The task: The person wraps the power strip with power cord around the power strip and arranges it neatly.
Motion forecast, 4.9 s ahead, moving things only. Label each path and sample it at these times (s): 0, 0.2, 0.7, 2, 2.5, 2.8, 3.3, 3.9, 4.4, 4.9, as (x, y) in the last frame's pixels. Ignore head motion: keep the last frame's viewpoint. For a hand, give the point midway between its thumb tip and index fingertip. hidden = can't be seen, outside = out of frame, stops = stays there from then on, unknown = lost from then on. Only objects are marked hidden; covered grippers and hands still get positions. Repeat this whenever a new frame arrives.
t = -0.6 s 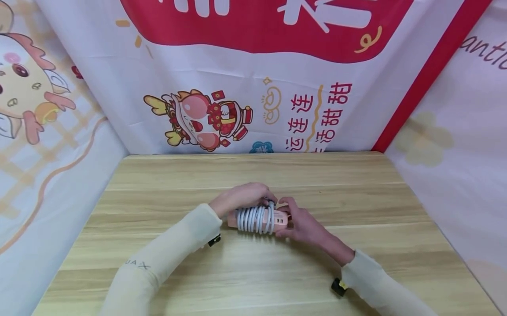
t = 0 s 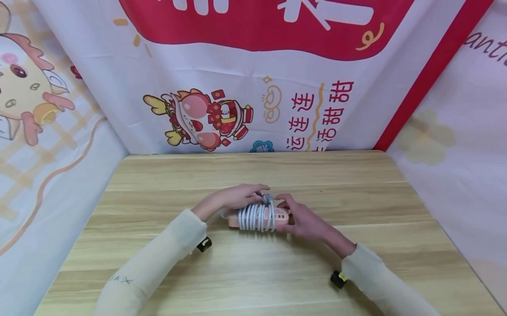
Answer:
pink power strip with coiled white cord: (258, 219) (259, 217) (258, 213) (258, 220) (256, 218) (257, 215) (256, 213) (254, 207) (255, 211) hidden
left hand: (262, 193) (253, 194) (239, 203) (236, 218) (237, 218) (238, 218) (237, 214) (235, 208) (234, 207) unknown
right hand: (272, 212) (272, 210) (273, 206) (262, 199) (265, 190) (264, 190) (259, 190) (263, 190) (266, 203) unknown

